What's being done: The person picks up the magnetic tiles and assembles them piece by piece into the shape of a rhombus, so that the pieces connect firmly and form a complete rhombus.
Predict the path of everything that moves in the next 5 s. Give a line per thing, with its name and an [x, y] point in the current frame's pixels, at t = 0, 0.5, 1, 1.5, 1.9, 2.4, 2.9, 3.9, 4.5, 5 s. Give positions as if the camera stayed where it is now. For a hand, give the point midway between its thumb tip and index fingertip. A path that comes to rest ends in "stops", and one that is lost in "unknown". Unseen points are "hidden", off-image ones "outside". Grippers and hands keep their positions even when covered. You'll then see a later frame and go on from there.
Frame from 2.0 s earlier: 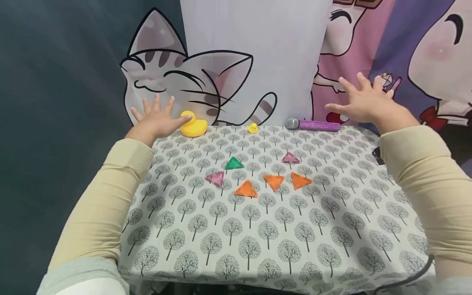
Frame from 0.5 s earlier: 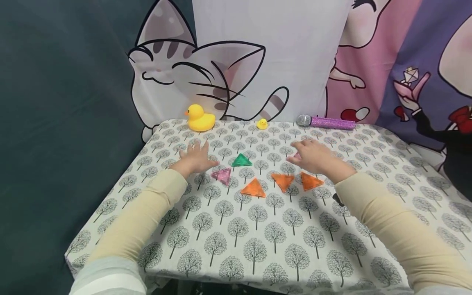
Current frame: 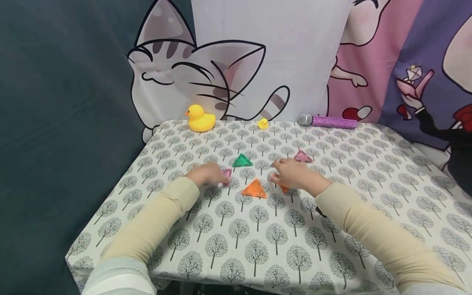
pink triangular magnetic tile: [226, 175] [227, 175] [230, 174] [237, 177] [244, 178] stops
green triangular magnetic tile: [242, 161] [242, 161] [242, 161] [242, 161] [242, 161] [242, 161] [242, 161] [260, 173] stops
left hand: [223, 182] [224, 183] [228, 177] [237, 176] [242, 177] stops
right hand: [270, 173] [261, 193] [260, 195] [259, 194] [260, 195] [255, 182] [249, 166] [267, 183] [266, 177] [262, 175]

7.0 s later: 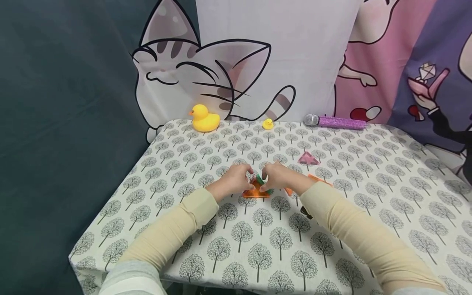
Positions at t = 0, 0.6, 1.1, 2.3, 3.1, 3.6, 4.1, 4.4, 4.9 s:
green triangular magnetic tile: [263, 183] [262, 182] [261, 181] [252, 179] [253, 179] [254, 186] [250, 172] stops
orange triangular magnetic tile: [256, 191] [256, 191] [254, 189] [244, 184] [247, 188] [250, 191] [238, 181] stops
orange triangular magnetic tile: [316, 179] [316, 179] [316, 179] [315, 183] [285, 180] [283, 183] [283, 186] [281, 186] [284, 191]
left hand: [253, 182] [253, 183] [250, 181] [242, 173] [252, 174] [261, 179] [274, 185] [275, 188] [276, 191]
right hand: [262, 187] [266, 187] [282, 177] [316, 187] [282, 178] [280, 183] [279, 188] [278, 190] [300, 174]

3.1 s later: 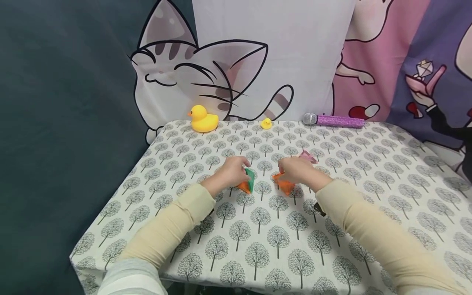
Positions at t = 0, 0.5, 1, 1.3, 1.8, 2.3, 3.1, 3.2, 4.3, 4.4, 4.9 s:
orange triangular magnetic tile: [244, 187] [247, 190] [235, 180] stops
orange triangular magnetic tile: [279, 178] [277, 181] [276, 184] [275, 184] [278, 189] stops
pink triangular magnetic tile: [308, 157] [308, 157] [308, 157] [308, 157] [304, 157] [302, 158] [304, 162] [303, 162] [293, 188] stops
left hand: [250, 173] [258, 178] [272, 184] [273, 187] [274, 190] [274, 190] [274, 191] [274, 191] [275, 191] [275, 191] [273, 180]
right hand: [279, 177] [277, 182] [276, 187] [275, 189] [297, 172] [304, 160] [306, 163] [307, 164] [291, 188] [292, 187] [290, 192]

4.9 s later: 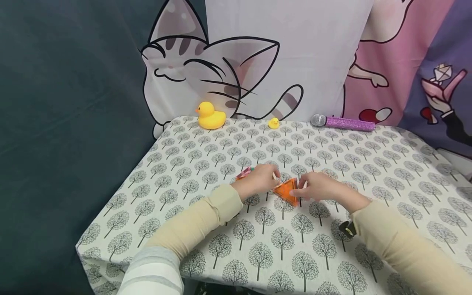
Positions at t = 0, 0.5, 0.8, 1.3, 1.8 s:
pink triangular magnetic tile: [244, 173] [251, 180] [256, 185] [264, 193] [270, 189]
green triangular magnetic tile: [255, 174] [256, 178] [255, 182] [261, 179] [269, 176]
orange triangular magnetic tile: [244, 181] [247, 182] [246, 187] [266, 186] hidden
left hand: [279, 181] [254, 173] [249, 181] [260, 190] [270, 186]
right hand: [296, 194] [295, 190] [300, 186] [296, 185] [286, 184]

